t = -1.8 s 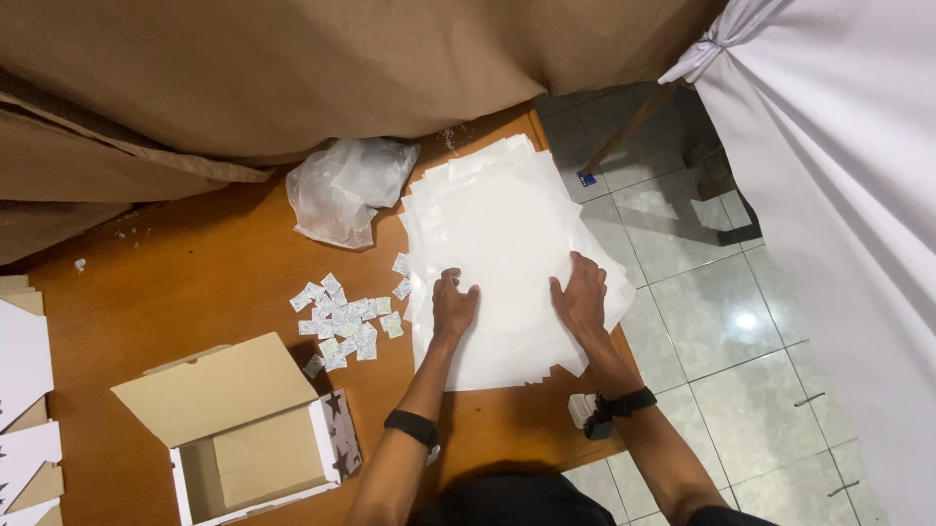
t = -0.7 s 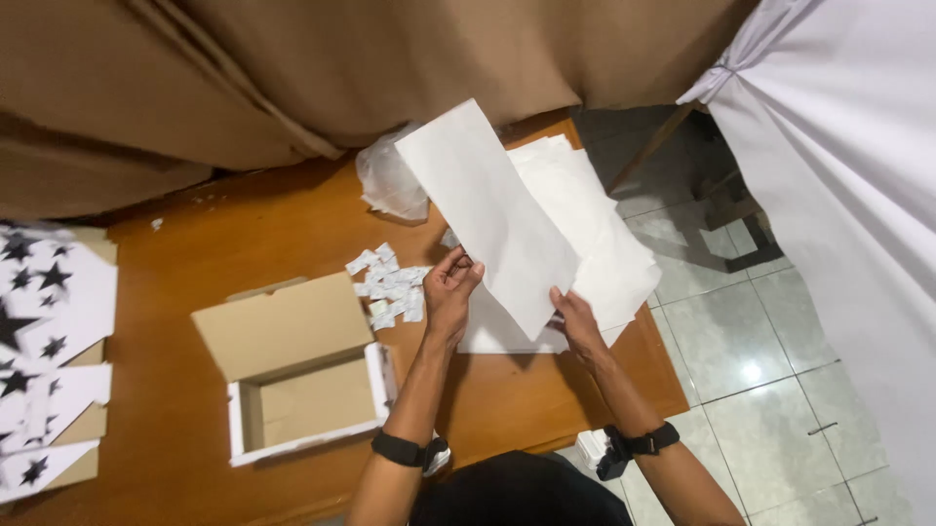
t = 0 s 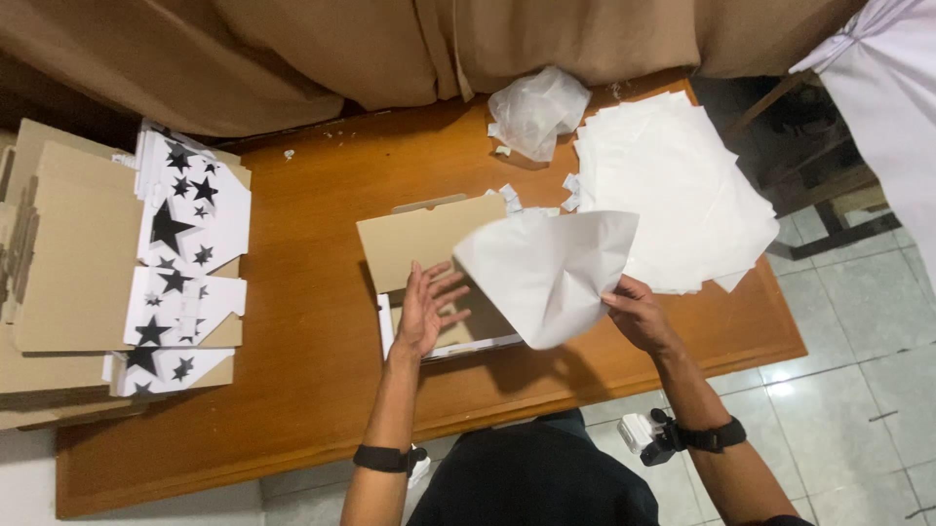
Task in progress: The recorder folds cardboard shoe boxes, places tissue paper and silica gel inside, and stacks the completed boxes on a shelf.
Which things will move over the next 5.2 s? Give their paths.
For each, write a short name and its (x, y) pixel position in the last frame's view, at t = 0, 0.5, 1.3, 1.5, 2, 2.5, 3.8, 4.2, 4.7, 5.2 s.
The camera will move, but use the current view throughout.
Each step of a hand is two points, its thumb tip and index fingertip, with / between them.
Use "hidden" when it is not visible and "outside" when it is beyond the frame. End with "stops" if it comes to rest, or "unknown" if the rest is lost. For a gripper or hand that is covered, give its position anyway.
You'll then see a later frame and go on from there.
white tissue paper sheet: (553, 275) (530, 299) (476, 299) (470, 301) (467, 311) (462, 305) (467, 331) (468, 328) (472, 321) (440, 328)
left hand: (412, 267)/(444, 263) (428, 294)/(441, 292) (390, 308)/(381, 299) (390, 311)/(382, 311) (397, 340)/(383, 328) (428, 325)/(432, 293) (446, 350)/(438, 307) (450, 351)/(441, 304) (459, 321)/(454, 303) (514, 313)/(494, 274)
right hand: (609, 296)/(593, 279) (606, 298)/(572, 282) (554, 277)/(559, 284) (541, 287)/(556, 281) (536, 298)/(557, 274) (489, 313)/(468, 288) (488, 338)/(478, 292) (493, 341)/(483, 292) (497, 314)/(490, 281) (553, 313)/(564, 282)

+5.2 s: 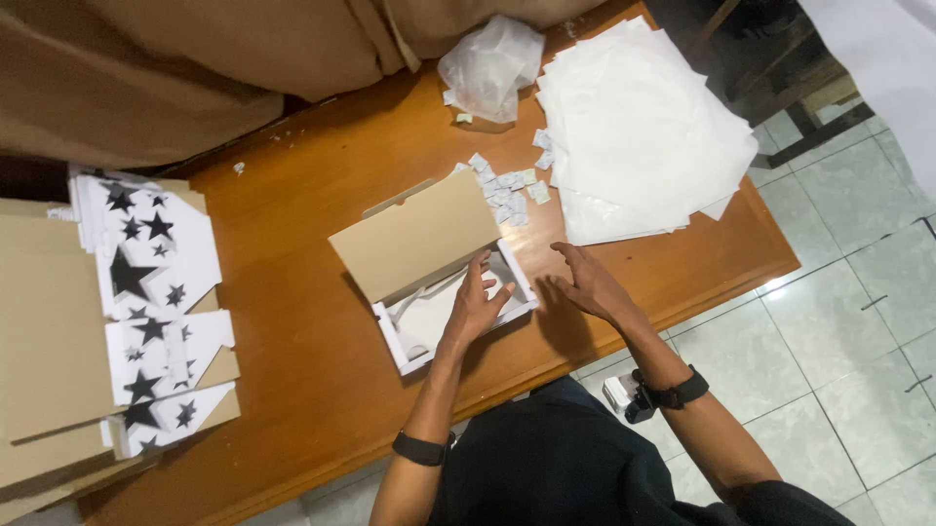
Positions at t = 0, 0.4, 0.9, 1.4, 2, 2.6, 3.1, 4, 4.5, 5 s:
white tissue paper sheet: (439, 314) (454, 301) (454, 301) (454, 301) (454, 301) (454, 301) (454, 301) (454, 301) (454, 301) hidden
star-patterned shoe box: (442, 289) (442, 289) (442, 289) (442, 289) (442, 289) (442, 289) (442, 289) (485, 283) (494, 285) (487, 297)
small silica gel packet: (538, 191) (538, 191) (538, 191) (545, 187) (570, 180) (508, 268) (485, 304) (502, 297) (502, 297) hidden
left hand: (511, 287)/(484, 250) (537, 271)/(517, 238) (545, 213)/(525, 194) (543, 211)/(530, 204) (555, 193)/(554, 191) (503, 269)/(497, 268) (482, 302)/(477, 304) (410, 273)/(367, 256) (380, 285)/(388, 279) (435, 341)/(418, 327)
right hand: (551, 279)/(557, 245) (553, 264)/(556, 235) (557, 207)/(553, 186) (553, 189)/(552, 177) (572, 188)/(571, 180) (512, 270)/(512, 265) (489, 305)/(489, 296) (524, 215)/(539, 178) (577, 190)/(554, 211) (545, 279)/(541, 265)

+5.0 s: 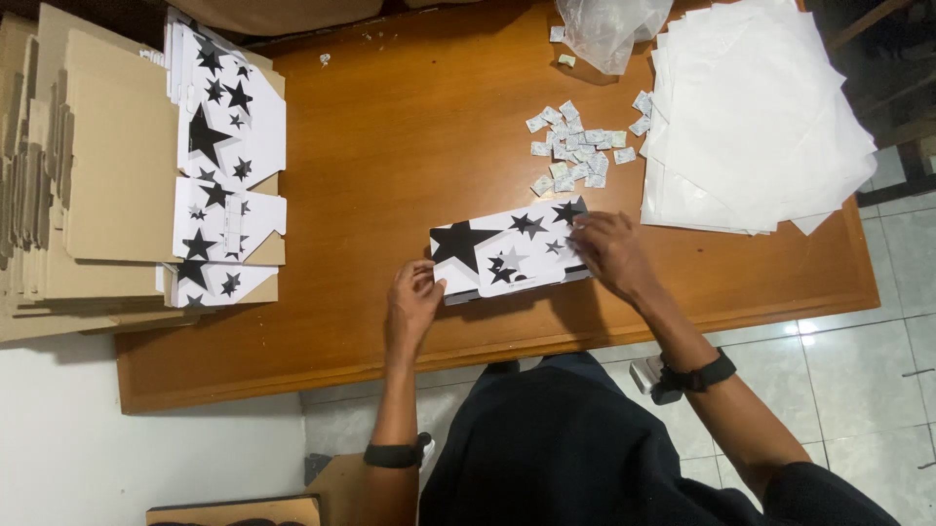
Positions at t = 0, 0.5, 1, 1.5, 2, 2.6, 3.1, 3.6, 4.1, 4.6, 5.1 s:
star-patterned shoe box: (509, 251) (518, 246) (516, 245) (513, 246) (511, 244) (511, 245) (510, 246) (500, 257) (495, 263) (476, 290) (439, 387)
left hand: (445, 280)/(433, 263) (498, 301)/(498, 276) (493, 292)/(502, 281) (494, 299)/(501, 283) (504, 299)/(502, 279) (506, 297)/(506, 278) (506, 291)/(507, 281) (517, 310)/(508, 301) (591, 312)/(540, 293) (557, 342)/(498, 342) (509, 453)/(453, 464)
right hand: (571, 250)/(572, 235) (541, 288)/(529, 271) (541, 290)/(526, 278) (543, 296)/(523, 281) (536, 301)/(521, 288) (536, 298)/(516, 285) (536, 291)/(523, 280) (563, 243)/(563, 228) (576, 228)/(555, 199) (556, 285)/(528, 248) (524, 384)/(486, 343)

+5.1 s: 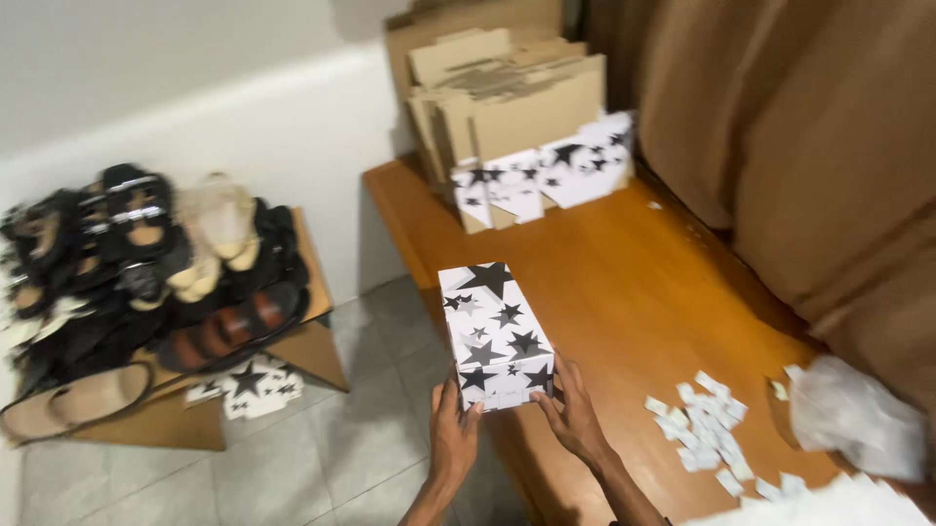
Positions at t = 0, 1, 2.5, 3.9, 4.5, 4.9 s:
star-patterned shoe box: (496, 333) outside hidden hidden hidden hidden
left hand: (476, 404)/(452, 362) outside outside unknown
right hand: (534, 392)/(551, 347) (23, 500)/outside outside unknown

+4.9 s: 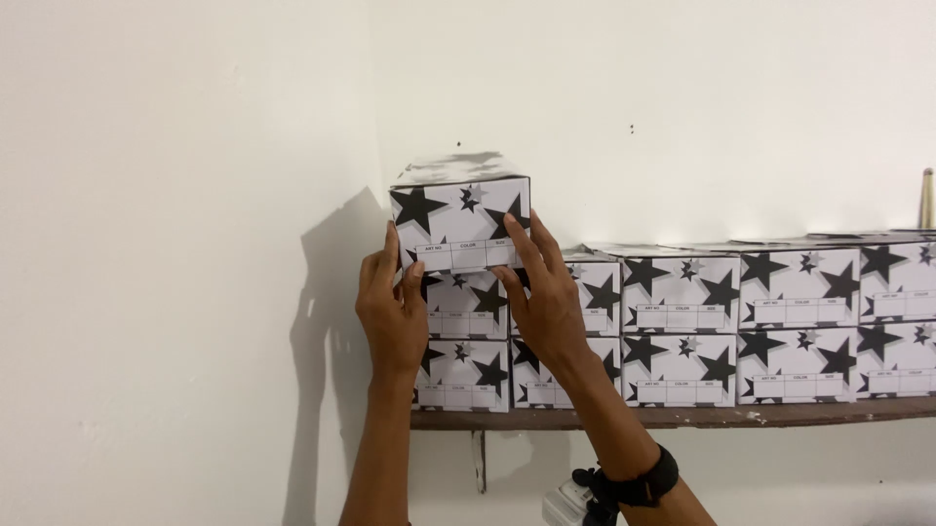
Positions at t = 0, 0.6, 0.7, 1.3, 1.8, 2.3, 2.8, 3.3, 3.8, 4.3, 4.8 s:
star-patterned shoe box: (461, 216) (462, 223) (461, 224) (465, 217) (465, 246) hidden hidden hidden hidden hidden hidden
left hand: (420, 259)/(392, 222) (420, 250)/(405, 215) (420, 248)/(405, 216) (460, 271)/(440, 242) (491, 396)/(462, 341) outside outside outside outside outside outside
right hand: (493, 270)/(509, 219) (495, 264)/(507, 228) (495, 261)/(512, 231) (490, 276)/(505, 245) (549, 393)/(565, 341) outside outside unknown

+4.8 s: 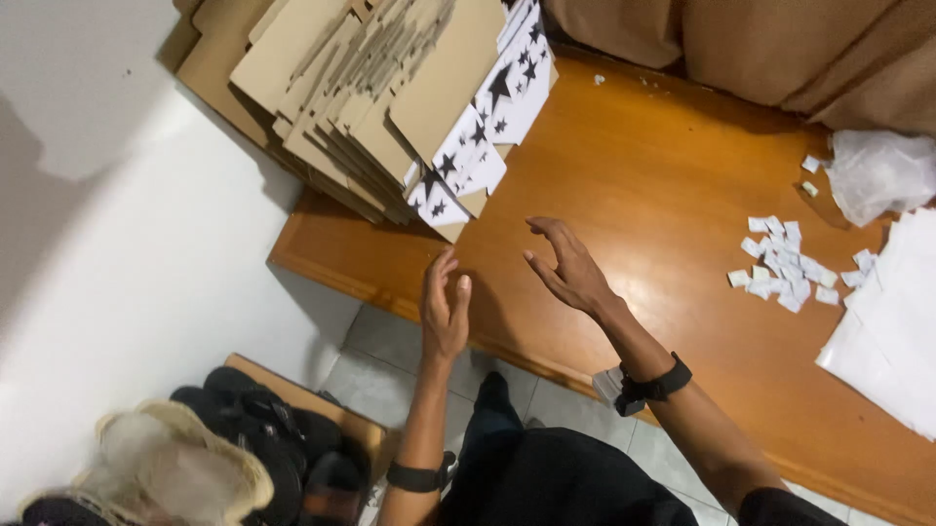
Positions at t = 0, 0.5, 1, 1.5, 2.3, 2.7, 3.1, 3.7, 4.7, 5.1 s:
star-patterned shoe box blank: (474, 105) (474, 105) (501, 131) (537, 118) (665, 165) (659, 178) (700, 249) (693, 271) (638, 281) (636, 280)
left hand: (462, 279)/(450, 251) (468, 214)/(457, 197) (471, 217)/(470, 209) (486, 238)/(489, 231) (619, 253)/(620, 248) (667, 236)/(669, 239) (666, 228)/(672, 207) (667, 256)/(672, 229) (647, 293)/(647, 246) (651, 309)/(655, 256)
right hand: (526, 256)/(532, 222) (489, 191)/(482, 165) (473, 166)/(476, 163) (561, 136)/(564, 120) (704, 232)/(778, 156) (727, 302)/(738, 270) (897, 298)/(905, 286) (888, 286)/(893, 282) (672, 275)/(706, 245) (669, 284)/(744, 211)

